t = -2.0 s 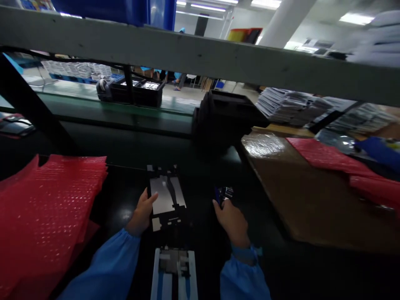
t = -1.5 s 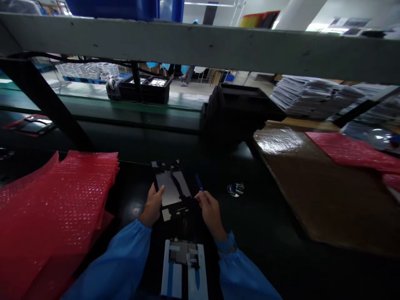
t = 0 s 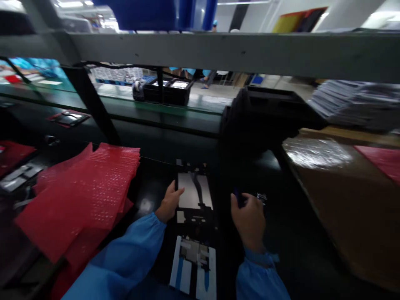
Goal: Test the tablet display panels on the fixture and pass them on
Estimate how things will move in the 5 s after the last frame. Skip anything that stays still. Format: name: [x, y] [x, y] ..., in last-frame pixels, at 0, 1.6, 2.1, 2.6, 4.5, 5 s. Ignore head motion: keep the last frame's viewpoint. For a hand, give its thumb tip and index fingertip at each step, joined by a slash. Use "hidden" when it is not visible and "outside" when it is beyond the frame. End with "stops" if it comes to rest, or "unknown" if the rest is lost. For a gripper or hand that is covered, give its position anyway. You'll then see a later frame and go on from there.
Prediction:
tablet display panel with black frame and silver back: [194, 195] [224, 224] [216, 162] [188, 146] [161, 140] [161, 140]
blue pen: [238, 197] hidden hidden [248, 201] stops
red bubble wrap sheet: hidden [204, 177] [210, 182] [180, 151] [153, 145] [153, 145]
left hand: [189, 188]/[186, 182] [207, 175]/[214, 183] [191, 149]/[192, 150] [182, 154]/[181, 151] [187, 174]/[193, 173] [248, 245]/[252, 204]
right hand: [231, 194]/[235, 197] [224, 199]/[223, 196] [253, 197]/[248, 192] [276, 198]/[270, 195] unknown

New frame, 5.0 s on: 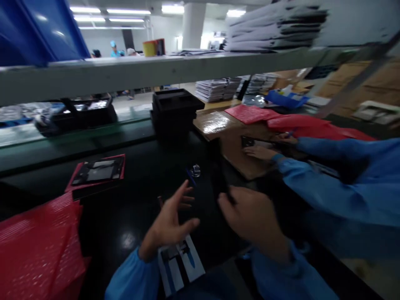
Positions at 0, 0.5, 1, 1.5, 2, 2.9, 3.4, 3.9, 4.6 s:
tablet display panel with black frame and silver back: [221, 179] [130, 183] [140, 190] [157, 193] [153, 191] stops
copper-colored flex cable: [161, 203] [160, 209] [159, 216] [167, 208] [163, 206] [163, 212] stops
right hand: [222, 194]/[226, 206] [145, 204]/[143, 202] [158, 226]/[164, 231] [159, 208]/[161, 213] [156, 188]/[155, 181] [166, 187]/[164, 193] [159, 196]/[165, 193] [159, 196]/[165, 194] [157, 197]/[165, 197]

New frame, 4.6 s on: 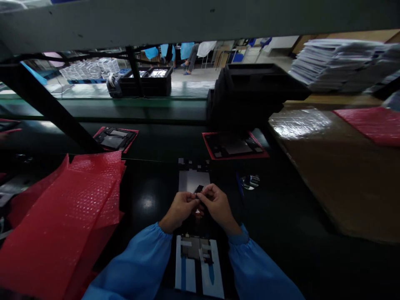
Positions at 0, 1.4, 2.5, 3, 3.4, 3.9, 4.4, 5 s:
tablet display panel with black frame and silver back: [194, 184] [200, 191] [185, 178] [187, 184] [191, 182] [191, 173] [191, 176] [188, 170]
copper-colored flex cable: [198, 212] hidden [195, 225] stops
left hand: [208, 197]/[200, 204] [211, 217]/[198, 184] [182, 209]/[192, 210] [181, 212]/[191, 207] [183, 219]/[192, 206] [184, 221]/[185, 205] [186, 219]/[191, 207] [187, 212]/[190, 204]
right hand: [195, 192]/[203, 194] [192, 178]/[198, 167] [204, 273]/[197, 262] unknown

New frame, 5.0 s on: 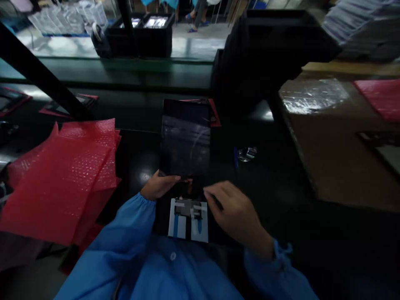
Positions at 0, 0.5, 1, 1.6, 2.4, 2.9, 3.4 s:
tablet display panel with black frame and silver back: [186, 138] [186, 144] [185, 147] [185, 148] [186, 149] [185, 150] [191, 154]
left hand: [183, 177]/[186, 171] [184, 178]/[187, 171] [183, 178]/[186, 173] [182, 179]/[186, 173] [182, 181]/[183, 171] [182, 182]/[185, 173] [181, 185]/[184, 171]
right hand: [209, 193]/[203, 193] [195, 227]/[189, 219] [192, 227]/[188, 219] [193, 227]/[187, 219] [191, 226]/[188, 218] [194, 224]/[189, 219] [207, 153]/[204, 151]

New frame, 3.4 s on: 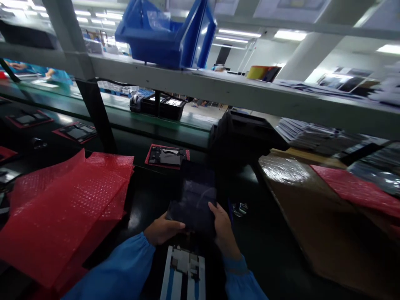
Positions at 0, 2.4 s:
tablet display panel with black frame and silver back: [194, 198] [160, 188]
left hand: [184, 227]/[186, 214] [174, 200]/[175, 199]
right hand: [208, 200]/[204, 198] [189, 219]/[185, 221]

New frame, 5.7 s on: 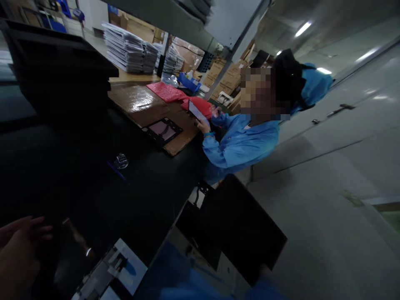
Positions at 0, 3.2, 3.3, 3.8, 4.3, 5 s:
tablet display panel with black frame and silver back: hidden [216, 207] [216, 207] [218, 207] [174, 213] outside

